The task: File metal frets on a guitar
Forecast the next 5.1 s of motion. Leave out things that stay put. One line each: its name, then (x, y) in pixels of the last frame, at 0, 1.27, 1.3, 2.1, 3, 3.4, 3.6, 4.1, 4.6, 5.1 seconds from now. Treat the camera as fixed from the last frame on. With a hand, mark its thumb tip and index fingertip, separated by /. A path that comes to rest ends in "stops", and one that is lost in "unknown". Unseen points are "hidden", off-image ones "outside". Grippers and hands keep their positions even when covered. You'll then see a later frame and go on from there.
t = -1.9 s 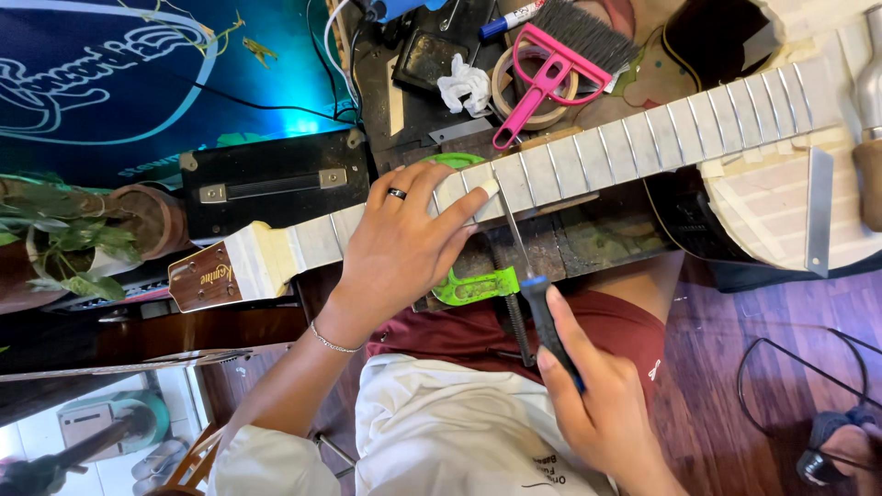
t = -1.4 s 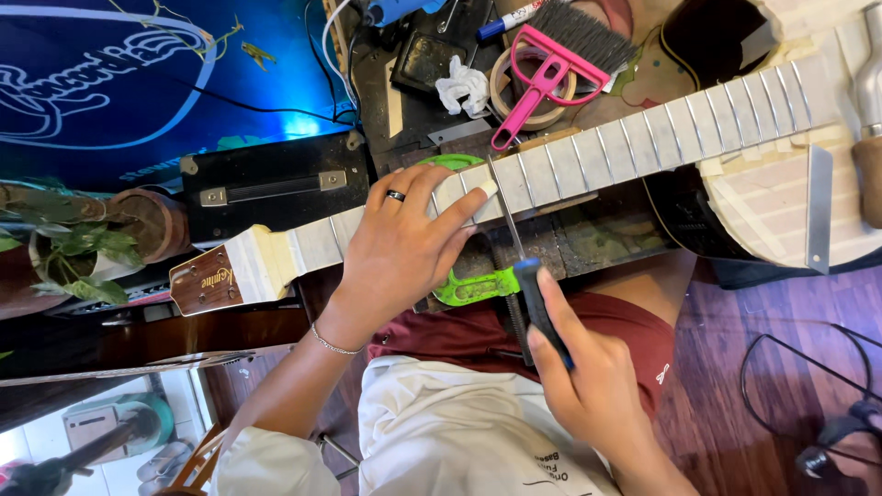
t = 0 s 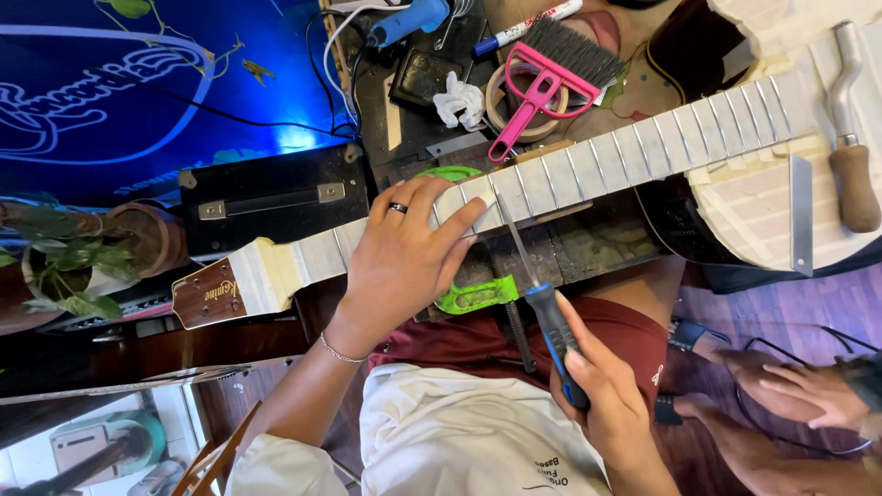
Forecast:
metal file with blue and black handle: (539, 292) (530, 279) (527, 266) (525, 280) (542, 286) (528, 259) (535, 302) (540, 321) (536, 310) (517, 253)
left hand: (468, 233)/(477, 205) (467, 233)/(480, 207) (467, 234)/(481, 206) (466, 236)/(481, 219) (463, 241)/(480, 223) (460, 239)/(484, 223) (461, 237)/(482, 222) (435, 250)/(489, 232) (458, 242)/(486, 227) (471, 239)/(483, 221)
right hand: (571, 347)/(552, 288) (562, 339)/(553, 276) (556, 332)/(550, 269) (551, 344)/(549, 284) (573, 343)/(558, 284) (559, 319)/(549, 264) (565, 356)/(556, 301) (548, 389)/(554, 336) (551, 378)/(553, 319) (534, 330)/(533, 272)

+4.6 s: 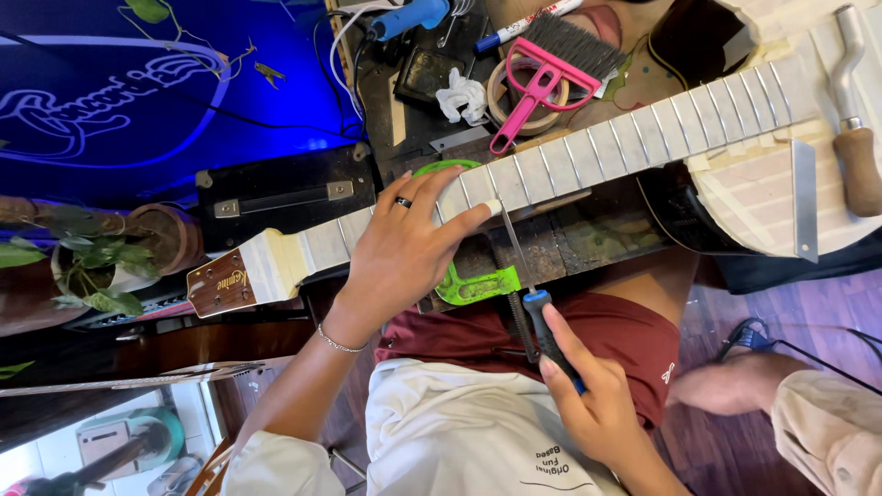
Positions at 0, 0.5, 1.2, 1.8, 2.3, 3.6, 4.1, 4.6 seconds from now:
metal file with blue and black handle: (535, 296) (515, 239) (524, 266) (520, 280) (516, 252) (517, 250) (528, 288) (516, 248)
left hand: (456, 228)/(482, 212) (469, 225)/(480, 206) (471, 226)/(465, 191) (467, 226)/(474, 199) stops
right hand: (549, 363)/(552, 306) (531, 314)/(530, 257) (523, 332)/(529, 283) (526, 342)/(520, 292) (525, 326)/(523, 272) (529, 330)/(532, 273) (536, 353)/(541, 295) (526, 327)/(528, 269)

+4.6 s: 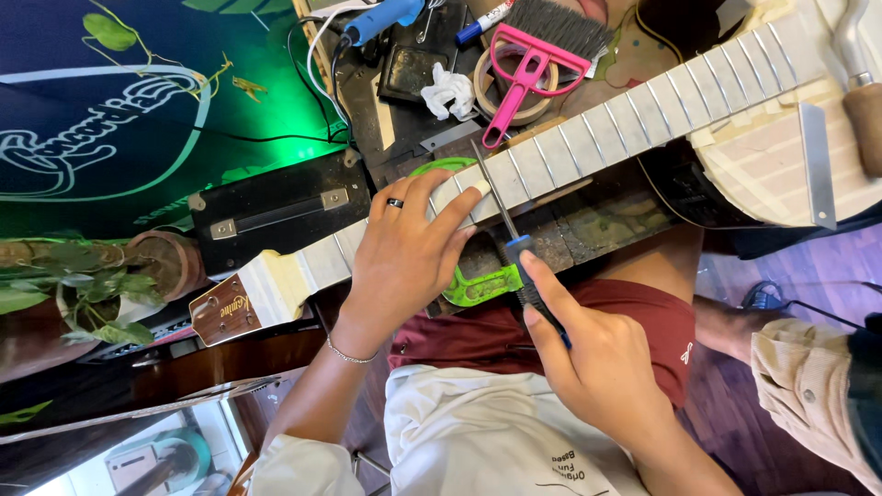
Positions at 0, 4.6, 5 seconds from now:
metal file with blue and black handle: (518, 244) (482, 322) (581, 276)
left hand: (468, 227)/(475, 198) (290, 379)/(297, 359) (376, 331)/(394, 296)
right hand: (537, 324)/(533, 264) (538, 327)/(513, 301) (621, 333)/(607, 290)

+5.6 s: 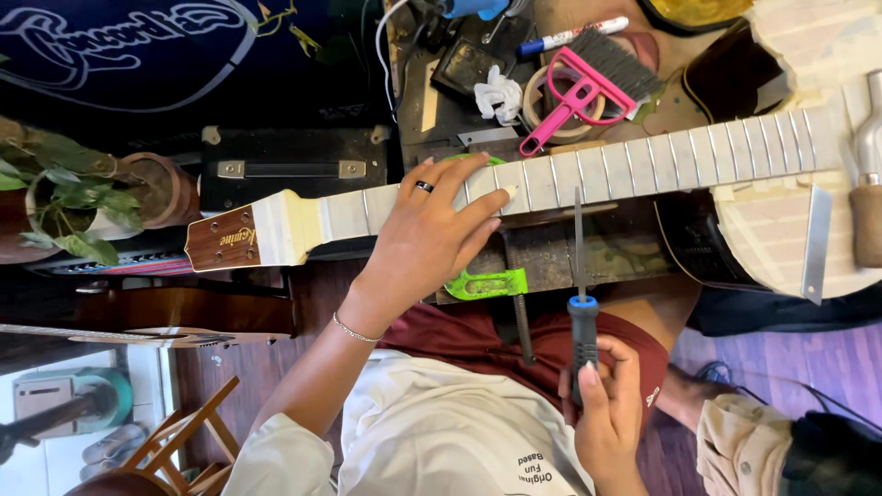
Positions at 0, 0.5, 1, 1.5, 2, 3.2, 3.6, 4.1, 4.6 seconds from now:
metal file with blue and black handle: (582, 303) (554, 307) (549, 311) (544, 272) (546, 282) (560, 288) (552, 256) (557, 256) (556, 333)
left hand: (493, 220)/(499, 197) (469, 209)/(513, 208) (457, 214)/(514, 209) (461, 216)/(513, 212) (475, 212)/(512, 208) (491, 214)/(504, 207) (493, 212)/(503, 206) (495, 205)/(503, 196) (499, 200)/(517, 200)
right hand: (585, 368)/(585, 348) (568, 375)/(574, 325) (556, 369)/(563, 319) (553, 349)/(558, 299) (557, 354)/(561, 301) (580, 347)/(579, 296) (573, 320)/(569, 272) (585, 316)/(575, 270) (574, 394)/(579, 347)

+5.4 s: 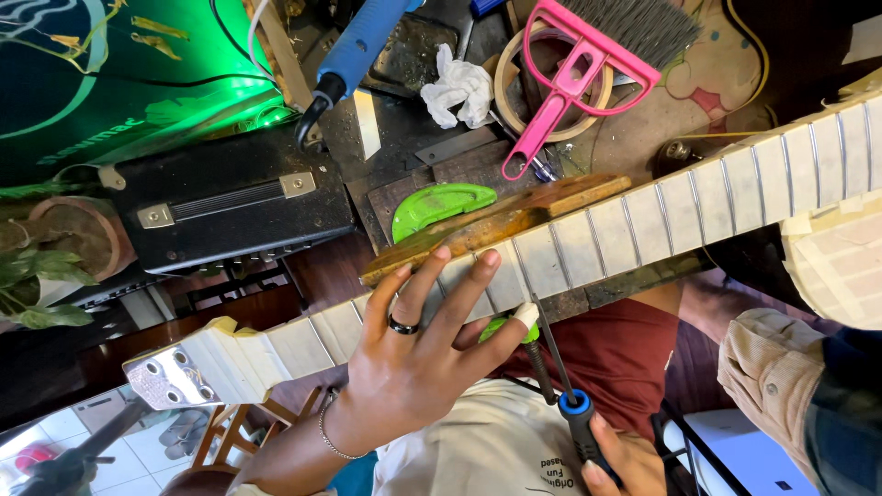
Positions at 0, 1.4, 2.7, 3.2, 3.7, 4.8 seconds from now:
metal file with blue and black handle: (573, 401) (554, 325) (560, 389) (562, 389) (573, 379) (561, 388)
left hand: (495, 327)/(522, 311) (481, 318)/(469, 294) (427, 321)/(505, 316) (431, 327)/(507, 314) (456, 312)/(512, 291) (478, 339)/(494, 331)
right hand: (589, 459)/(600, 412) (599, 413)/(588, 333) (575, 459)/(581, 416) (576, 458)/(581, 409) (583, 451)/(585, 402) (581, 459)/(589, 412)

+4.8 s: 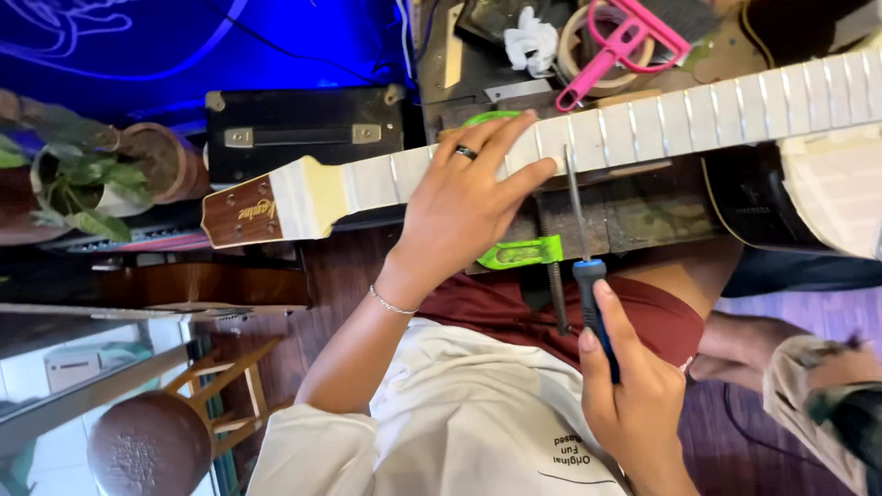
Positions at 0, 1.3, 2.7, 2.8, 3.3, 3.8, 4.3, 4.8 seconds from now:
metal file with blue and black handle: (587, 266) (586, 257) (589, 200) (600, 216) (594, 213) (606, 218) (569, 249) (472, 269)
left hand: (530, 179)/(548, 165) (520, 177)/(556, 158) (538, 173)/(561, 149) (539, 174)/(561, 148) (540, 173)/(562, 149) (545, 171)/(560, 142) (511, 211)/(504, 163) (411, 235)/(405, 185)
right hand: (596, 337)/(610, 289) (588, 319)/(602, 265) (607, 278)/(607, 221) (623, 285)/(617, 231) (621, 280)/(612, 227) (640, 280)/(618, 231) (585, 325)/(583, 259) (515, 338)/(503, 270)

